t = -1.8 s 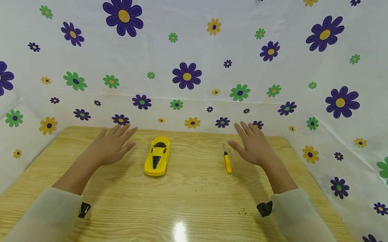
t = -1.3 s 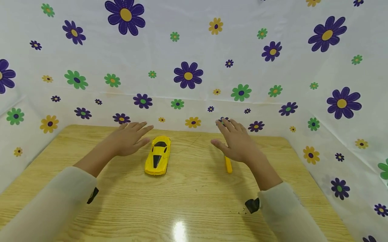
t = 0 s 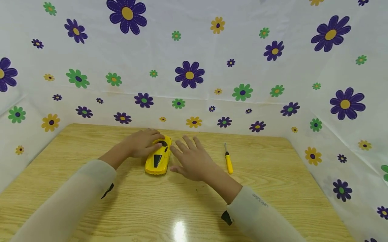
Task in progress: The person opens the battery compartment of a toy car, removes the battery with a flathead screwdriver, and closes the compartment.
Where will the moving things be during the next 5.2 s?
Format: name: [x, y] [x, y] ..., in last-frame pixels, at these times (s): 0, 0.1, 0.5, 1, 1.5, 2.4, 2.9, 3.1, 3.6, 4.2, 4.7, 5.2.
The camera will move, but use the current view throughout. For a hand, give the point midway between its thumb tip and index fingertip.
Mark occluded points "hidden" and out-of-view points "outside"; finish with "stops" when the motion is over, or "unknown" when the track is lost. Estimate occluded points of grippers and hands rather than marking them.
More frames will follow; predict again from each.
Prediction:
yellow toy car: [159, 155] [159, 155] [158, 155] [158, 154] [160, 155] [165, 160] [165, 159] [164, 158] [164, 158] [171, 158] [175, 157] [175, 157]
left hand: [166, 142] [166, 142] [166, 142] [165, 142] [165, 143] [165, 147] [166, 145] [167, 146] [167, 148] [167, 153] [169, 156] [166, 156]
right hand: [172, 157] [170, 159] [162, 166] [161, 167] [163, 167] [170, 167] [170, 168] [167, 168] [169, 167] [183, 162] [190, 159] [190, 159]

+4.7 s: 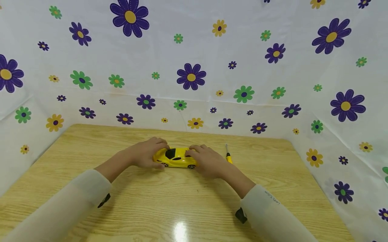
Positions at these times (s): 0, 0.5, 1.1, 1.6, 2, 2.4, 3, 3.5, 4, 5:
yellow toy car: [176, 158] [177, 158] [175, 158] [174, 154] [172, 150] [172, 150] [172, 151] [171, 151] [169, 151] [170, 155]
left hand: [170, 157] [167, 157] [164, 156] [161, 151] [159, 148] [158, 145] [160, 143] [160, 140] [158, 141] [159, 146]
right hand: [191, 160] [192, 160] [191, 158] [190, 156] [189, 150] [190, 147] [192, 146] [191, 146] [189, 144] [190, 148]

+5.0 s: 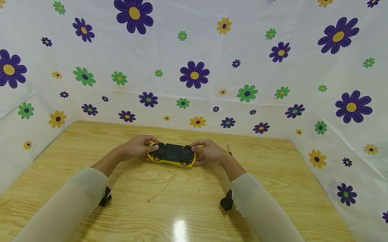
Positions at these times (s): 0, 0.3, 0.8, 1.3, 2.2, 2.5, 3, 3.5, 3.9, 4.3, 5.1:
yellow toy car: [172, 154] [172, 154] [174, 153] [174, 153] [173, 154] [174, 156] [178, 159] [179, 161] [180, 162] [180, 162] [182, 170]
black battery cover: [173, 152] [174, 152] [175, 151] [175, 151] [174, 152] [175, 154] [179, 157] [179, 159] [181, 159] [180, 159] [182, 168]
left hand: [161, 144] [161, 145] [160, 143] [164, 144] [168, 154] [169, 155] [173, 153] [175, 152] [178, 151] [177, 151] [183, 158]
right hand: [192, 147] [192, 147] [195, 147] [190, 148] [182, 159] [183, 163] [185, 173] [183, 175] [185, 173] [184, 174] [182, 188]

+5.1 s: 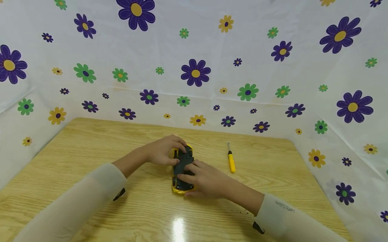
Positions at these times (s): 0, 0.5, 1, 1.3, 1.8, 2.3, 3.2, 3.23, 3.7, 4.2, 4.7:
yellow toy car: [182, 168] [185, 176] [185, 180] stops
black battery cover: [182, 166] [184, 174] [184, 178] [184, 179] [184, 178] [184, 178] stops
left hand: [183, 156] [187, 162] [187, 166] [188, 165] [185, 152] [180, 158] [182, 167] stops
right hand: [182, 185] [185, 194] [185, 199] [186, 199] [186, 200] [186, 200] [186, 199] [186, 199] [190, 181] [194, 169] [193, 169]

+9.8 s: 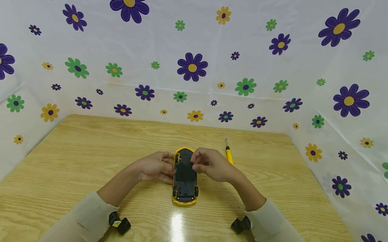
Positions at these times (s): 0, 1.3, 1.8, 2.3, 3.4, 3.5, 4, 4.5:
black battery cover: [186, 172] [202, 153] [211, 153] [211, 157] [208, 160] stops
right hand: [194, 164] [210, 146] [217, 146] [216, 150] [213, 156] [213, 156] [219, 149] [228, 146]

